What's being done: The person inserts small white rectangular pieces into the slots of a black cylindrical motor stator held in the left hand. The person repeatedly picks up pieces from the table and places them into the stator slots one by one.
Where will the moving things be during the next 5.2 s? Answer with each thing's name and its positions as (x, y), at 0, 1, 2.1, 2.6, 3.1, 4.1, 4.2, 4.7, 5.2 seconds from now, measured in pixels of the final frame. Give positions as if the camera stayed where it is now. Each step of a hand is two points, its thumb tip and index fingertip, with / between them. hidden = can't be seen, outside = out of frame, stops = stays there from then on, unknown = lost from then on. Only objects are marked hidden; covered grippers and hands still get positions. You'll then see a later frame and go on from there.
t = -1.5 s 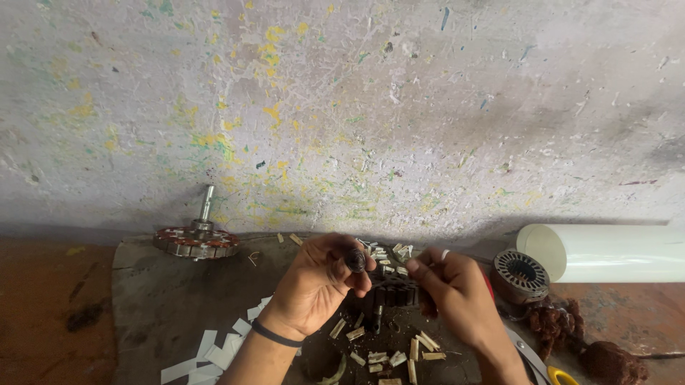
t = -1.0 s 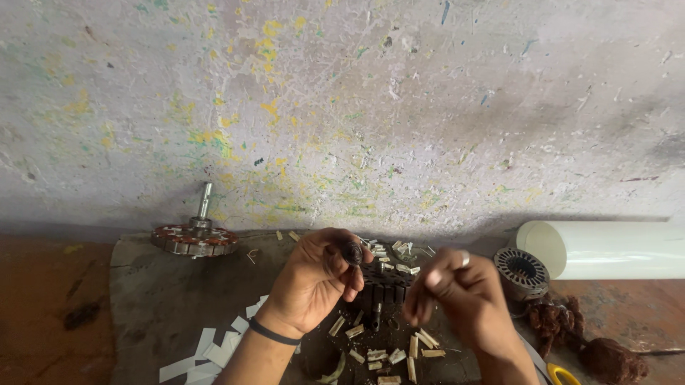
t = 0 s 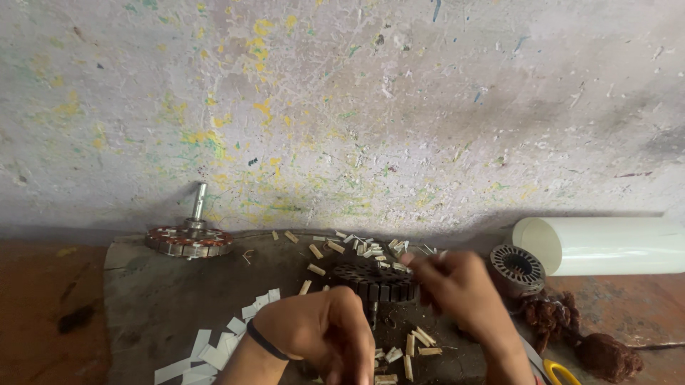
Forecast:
small dark ball of wound copper wire: (352, 248) (360, 252) (340, 238) (323, 240) (324, 242) (329, 241) stops
left hand: (339, 381)/(360, 375) (359, 256)/(365, 247) (338, 243)/(341, 240) (323, 245)/(324, 243) (327, 245)/(330, 241) (334, 244)/(336, 239) stops
right hand: (407, 264)/(417, 285) (398, 331)/(393, 331) (396, 319)/(394, 333) (446, 315)/(460, 339) (410, 293)/(396, 268) (385, 307)/(382, 308) (415, 276)/(409, 274) (439, 286)/(438, 274) (389, 325)/(395, 322)

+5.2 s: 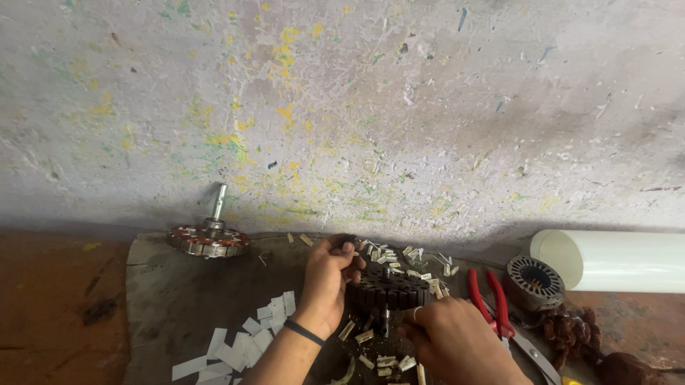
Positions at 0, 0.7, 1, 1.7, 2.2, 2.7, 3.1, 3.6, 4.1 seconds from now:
right hand: (402, 332)/(408, 329) (412, 292)/(407, 281) (430, 318)/(431, 327) (524, 258)/(528, 263) (414, 293)/(426, 267) (432, 304)/(434, 281) (431, 296)/(434, 282) (429, 297)/(436, 286) (438, 294)/(440, 289)

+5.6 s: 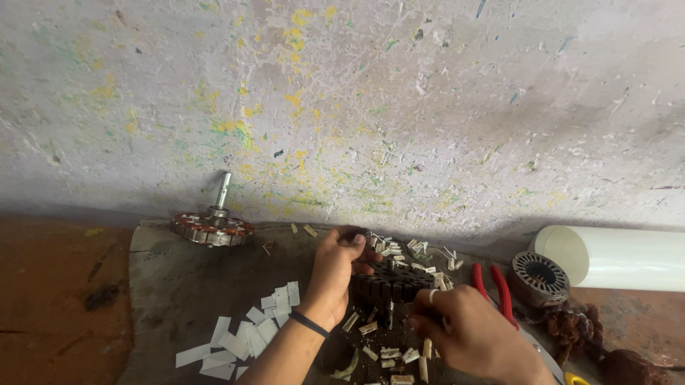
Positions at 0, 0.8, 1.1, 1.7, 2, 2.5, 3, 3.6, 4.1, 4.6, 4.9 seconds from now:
small dark ball of wound copper wire: (356, 234) (358, 235) (367, 231) (408, 258) (415, 269) (390, 240) (362, 224) (387, 245) (395, 256) (375, 235) (384, 239)
left hand: (361, 237)/(364, 235) (360, 236)/(364, 234) (368, 235)/(370, 229) (406, 264)/(409, 248) (415, 276)/(418, 260) (384, 252)/(394, 242) (361, 230)/(372, 224) (381, 250)/(393, 240) (389, 261)/(401, 249) (369, 240)/(378, 233) (380, 243)/(387, 235)
right hand: (414, 323)/(412, 316) (452, 282)/(441, 263) (459, 289)/(463, 267) (418, 293)/(418, 279) (431, 271)/(436, 260) (415, 274)/(416, 265) (412, 287)/(412, 271) (435, 269)/(432, 250) (456, 243)/(445, 246) (505, 288)/(491, 293) (566, 227)/(559, 215)

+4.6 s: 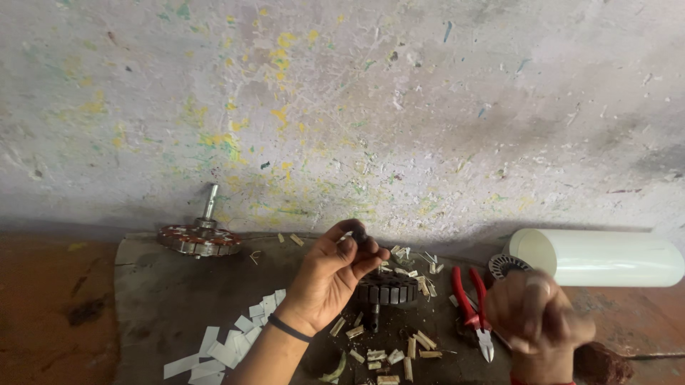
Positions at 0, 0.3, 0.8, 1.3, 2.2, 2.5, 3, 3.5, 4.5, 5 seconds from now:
small dark ball of wound copper wire: (359, 235) (366, 238) (368, 238) (401, 269) (389, 267) (380, 256) (376, 262) (380, 253) (366, 244) (384, 263)
left hand: (352, 240)/(361, 233) (363, 242)/(369, 235) (369, 245)/(367, 229) (391, 275)/(394, 258) (387, 270)/(388, 256) (377, 260)/(376, 247) (377, 265)/(379, 254) (377, 258)/(378, 243) (363, 251)/(365, 236) (381, 266)/(384, 253)
right hand: (476, 279)/(464, 284) (524, 222)/(519, 212) (378, 282)/(378, 267) (404, 261)/(400, 253) (407, 271)/(401, 266) (380, 295)/(378, 291) (388, 282)/(388, 273) (376, 285)/(377, 281) (380, 281)/(377, 275) (391, 273)/(387, 264)

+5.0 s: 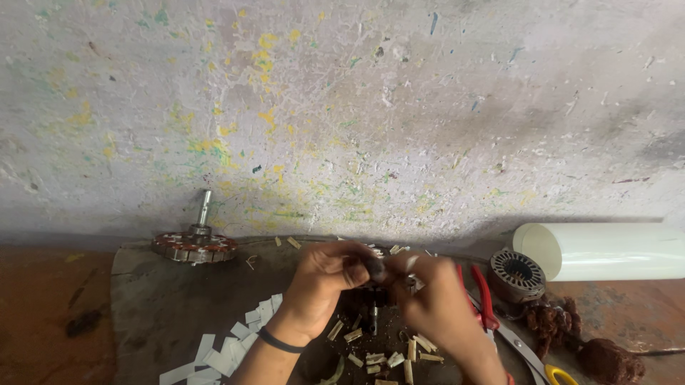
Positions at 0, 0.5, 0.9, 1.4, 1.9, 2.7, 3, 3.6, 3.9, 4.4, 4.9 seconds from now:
small dark ball of wound copper wire: (374, 268) (388, 281) (383, 275) (381, 274) (391, 275) (364, 301) (350, 271) (339, 245) (353, 239) (366, 250) (372, 256)
left hand: (370, 271)/(374, 258) (383, 285)/(387, 268) (381, 279)/(381, 267) (377, 278)/(378, 264) (380, 280)/(388, 265) (355, 302)/(369, 291) (342, 278)/(357, 268) (330, 253)/(341, 238) (348, 247)/(350, 229) (366, 256)/(364, 240) (367, 262)/(369, 245)
right hand: (382, 278)/(377, 269) (408, 253)/(403, 249) (401, 274)/(399, 270) (397, 282)/(395, 276) (397, 289)/(392, 274) (377, 306)/(375, 298) (403, 281)/(399, 278) (429, 250)/(423, 244) (395, 330)/(389, 302) (380, 285)/(377, 279) (369, 291)/(369, 280)

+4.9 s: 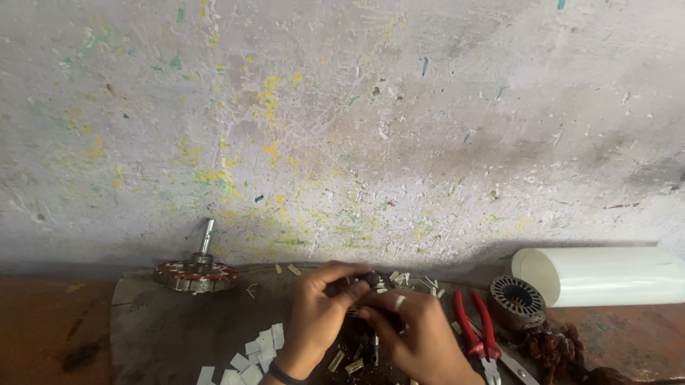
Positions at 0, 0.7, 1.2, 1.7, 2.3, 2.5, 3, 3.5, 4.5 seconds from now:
small dark ball of wound copper wire: (371, 280) (388, 300) (393, 291) (386, 296) (390, 295) (374, 281) (381, 292) (402, 321) (362, 299)
left hand: (367, 287)/(369, 270) (384, 309)/(386, 294) (391, 308)/(387, 284) (386, 304)/(388, 285) (386, 301)/(388, 282) (373, 286)/(372, 269) (382, 300)/(384, 280) (393, 326)/(403, 305) (352, 303)/(366, 286)
right hand: (370, 316)/(369, 304) (399, 296)/(400, 288) (403, 278)/(395, 275) (403, 286)/(397, 276) (397, 282)/(394, 274) (378, 309)/(375, 296) (397, 315)/(390, 302) (409, 321)/(400, 314) (378, 314)/(375, 301)

